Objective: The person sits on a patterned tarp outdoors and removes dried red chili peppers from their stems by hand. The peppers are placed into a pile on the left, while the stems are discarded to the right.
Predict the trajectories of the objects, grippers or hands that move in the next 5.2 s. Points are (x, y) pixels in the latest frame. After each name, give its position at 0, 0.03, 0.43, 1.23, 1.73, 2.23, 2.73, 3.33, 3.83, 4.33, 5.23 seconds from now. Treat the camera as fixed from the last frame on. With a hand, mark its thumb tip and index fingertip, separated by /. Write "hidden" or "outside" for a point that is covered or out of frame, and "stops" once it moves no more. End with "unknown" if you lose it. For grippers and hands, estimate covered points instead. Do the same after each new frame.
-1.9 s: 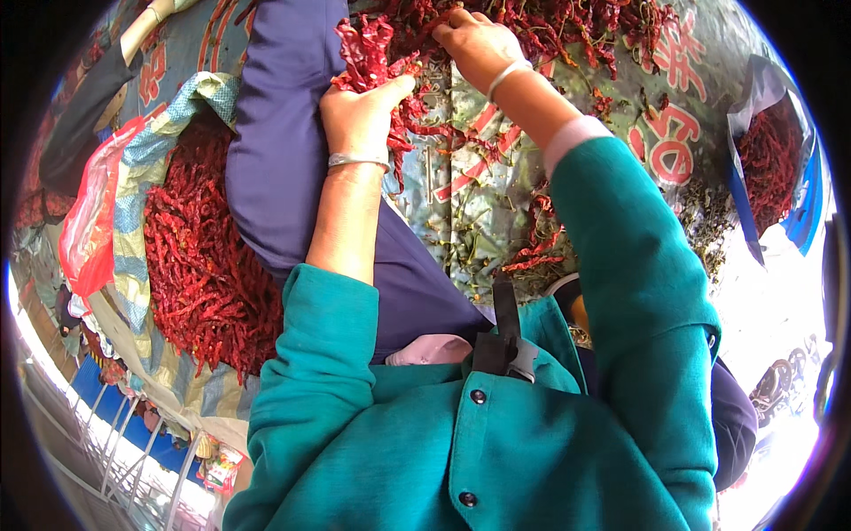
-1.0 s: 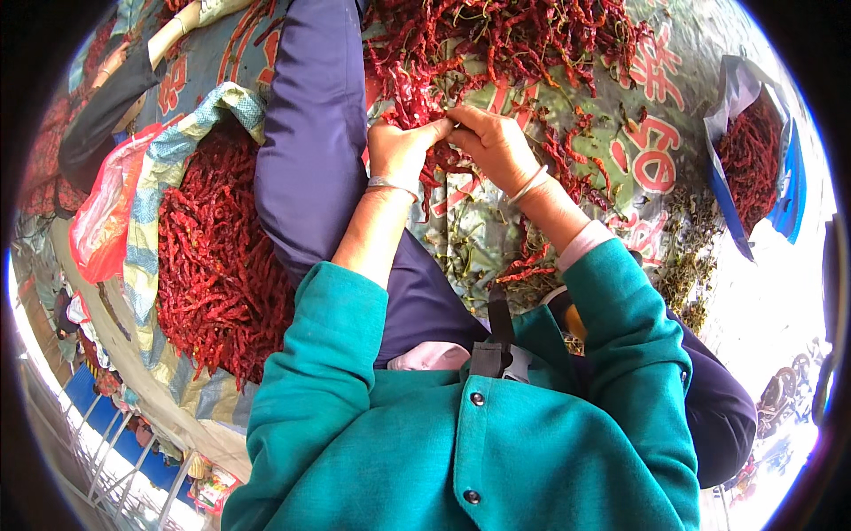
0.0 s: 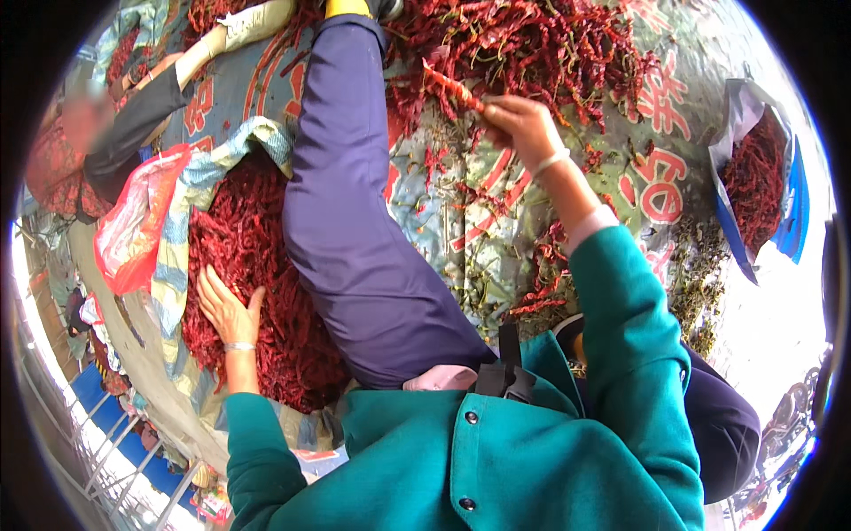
long orange-red chili: (455, 89) (456, 94) (448, 111) (548, 204) hidden hidden hidden hidden hidden hidden hidden
dried red chili with stem: hidden hidden hidden hidden hidden hidden (509, 167) (476, 166) (466, 171) hidden hidden
left hand: (247, 274)/(201, 259) (255, 273)/(206, 258) (252, 264)/(207, 244) (500, 199)/(499, 181) (465, 139)/(454, 126) (483, 148)/(478, 140) (495, 195)/(495, 182) (489, 151)/(488, 143) (486, 156)/(487, 156) (448, 136)/(447, 134) (460, 142)/(455, 136)
right hand: (490, 112)/(488, 106) (494, 116)/(489, 115) (497, 141)/(487, 149) (589, 208)/(585, 200) (609, 191)/(607, 164) (573, 213)/(573, 200) (534, 149)/(523, 140) (493, 130)/(490, 131) (493, 122)/(494, 124) (521, 185)/(513, 169) (493, 136)/(498, 126)

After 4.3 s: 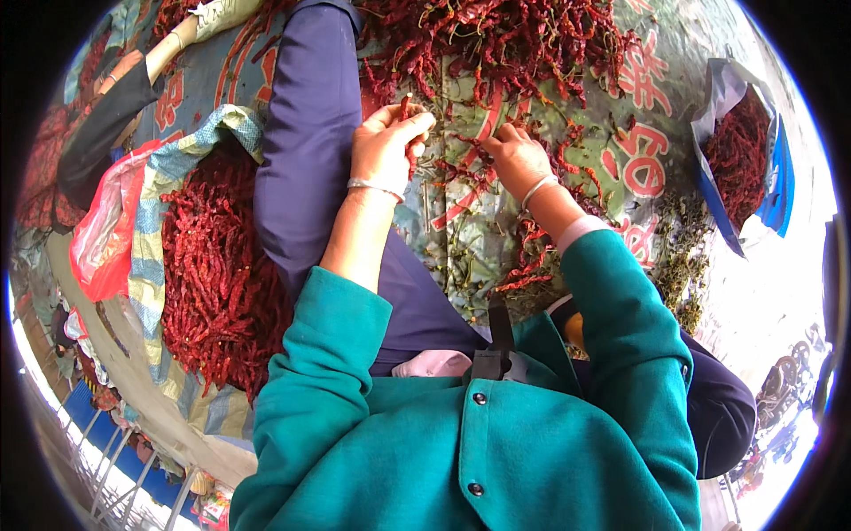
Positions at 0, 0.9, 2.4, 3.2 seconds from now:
bunch of dried red chilies: (408, 133) (403, 123) (427, 137) (351, 119)
left hand: (421, 113)/(420, 111) (434, 118)/(428, 112) (445, 138)/(437, 131) (352, 92)/(360, 88)
right hand: (497, 160)/(488, 145) (468, 111)/(472, 101) (441, 125)/(438, 114) (435, 168)/(435, 160)

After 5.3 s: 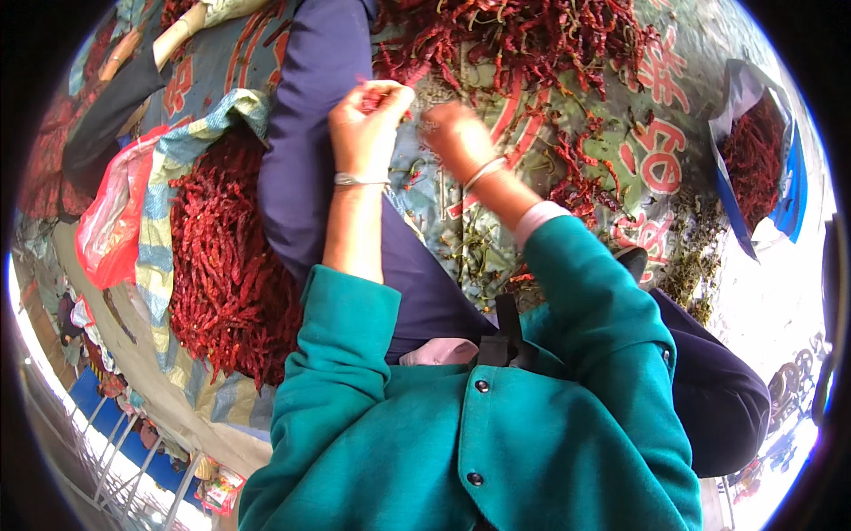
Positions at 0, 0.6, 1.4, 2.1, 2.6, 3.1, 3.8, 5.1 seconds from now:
bunch of dried red chilies: (374, 101) (388, 94) (370, 93) (329, 96) (346, 96) (364, 94) (421, 102) (452, 123)
left hand: (412, 92)/(407, 95) (412, 86)/(416, 79) (383, 72)/(381, 68) (337, 65)/(340, 72) (367, 68)/(364, 75) (389, 70)/(387, 75) (440, 85)/(447, 87) (478, 120)/(477, 111)
right hand: (426, 132)/(424, 124) (552, 202)/(534, 183) (542, 190)/(524, 169) (497, 238)/(480, 227) (400, 94)/(386, 75) (512, 134)/(505, 109) (480, 95)/(479, 79) (505, 111)/(494, 110)

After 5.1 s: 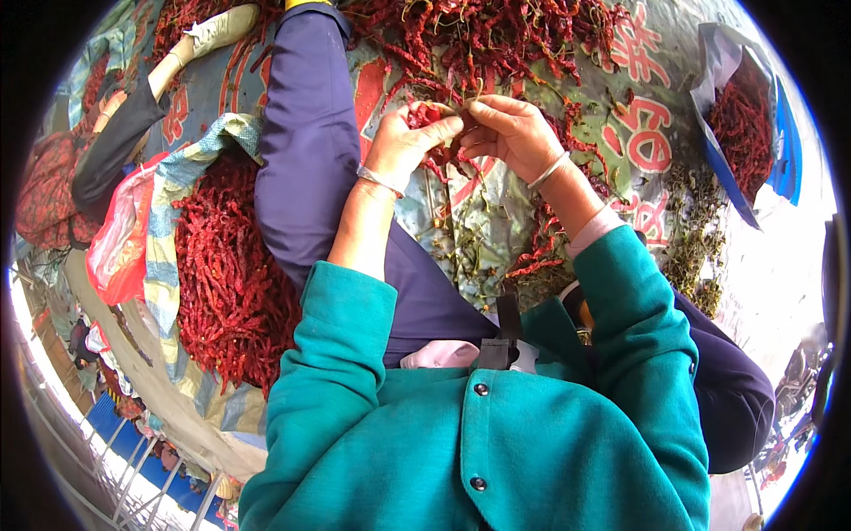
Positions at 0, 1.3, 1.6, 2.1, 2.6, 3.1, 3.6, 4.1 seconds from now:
bunch of dried red chilies: (427, 126) (408, 126) (408, 122) (426, 116) (440, 114) (389, 117) (416, 121) (351, 107)
left hand: (451, 120)/(450, 112) (432, 109)/(428, 103) (430, 108)/(425, 103) (448, 119)/(448, 109) (453, 113)/(436, 113) (402, 98)/(406, 102) (449, 120)/(441, 116) (377, 86)/(371, 90)
right hand: (475, 108)/(466, 109) (454, 113)/(455, 96) (445, 130)/(445, 112) (464, 122)/(461, 109) (456, 124)/(459, 115) (478, 169)/(487, 162) (451, 126)/(448, 111) (450, 128)/(451, 116)

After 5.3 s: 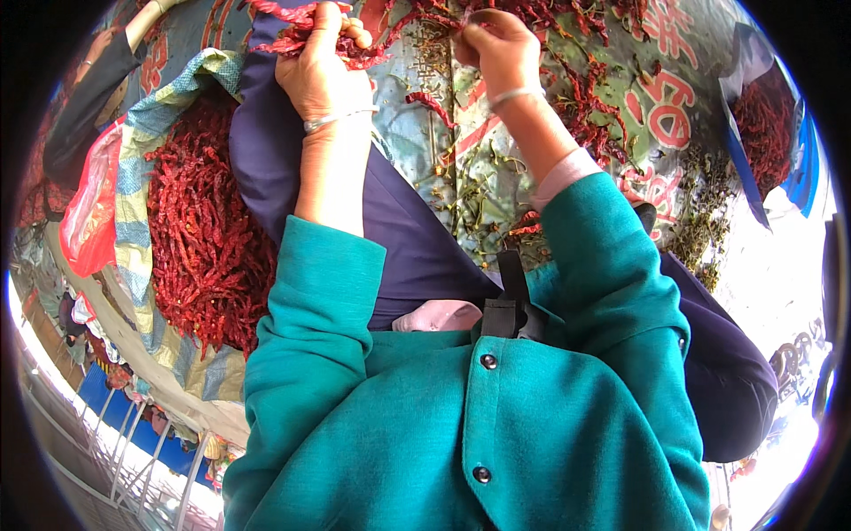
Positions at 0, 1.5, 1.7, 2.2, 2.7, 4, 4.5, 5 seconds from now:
bunch of dried red chilies: (316, 35) (393, 40) (384, 48) (428, 60) (424, 38) (397, 40) stops
left hand: (338, 6)/(348, 10) (416, 31)/(420, 26) (424, 44)/(417, 45) (454, 58)/(448, 60) (464, 49)/(451, 48) (434, 38)/(430, 43) (433, 39)/(429, 46) (431, 41)/(430, 51)
right hand: (459, 41)/(455, 28) (473, 49)/(475, 34) (482, 55)/(484, 43) (462, 92)/(462, 80) (482, 102)/(481, 105) (501, 46)/(509, 36) (510, 85)/(519, 78) (499, 49)/(482, 37)

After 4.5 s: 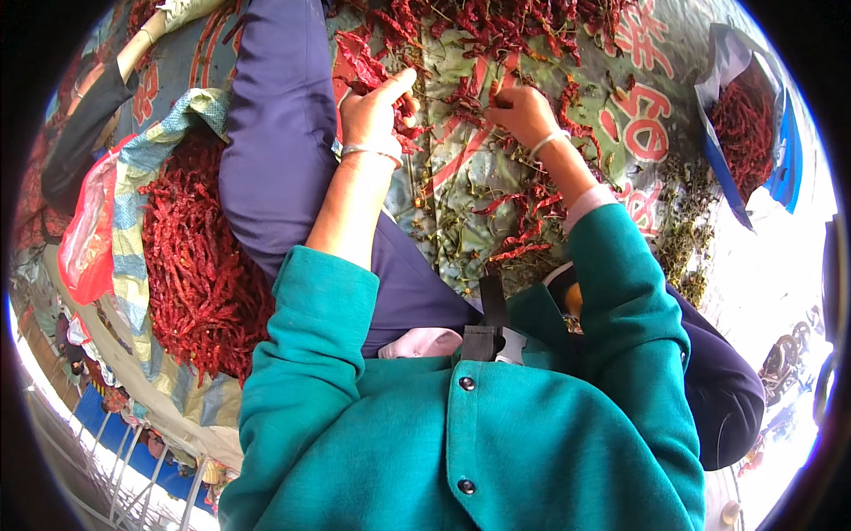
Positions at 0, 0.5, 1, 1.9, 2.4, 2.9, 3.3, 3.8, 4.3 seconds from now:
bunch of dried red chilies: (372, 77) (375, 81) (397, 92) (425, 127) (390, 77) (407, 93) (362, 98) (358, 88) (399, 79)
left hand: (408, 74)/(405, 82) (406, 77)/(406, 87) (426, 95)/(422, 91) (449, 125)/(444, 112) (418, 79)/(414, 73) (437, 104)/(425, 103) (380, 79)/(379, 82) (380, 69)/(376, 81) (430, 82)/(419, 83)
right hand: (487, 113)/(496, 106) (476, 78)/(459, 67) (442, 97)/(439, 93) (473, 113)/(473, 110) (474, 80)/(487, 68) (444, 129)/(446, 124) (462, 69)/(454, 76) (419, 41)/(429, 32) (444, 104)/(449, 96)

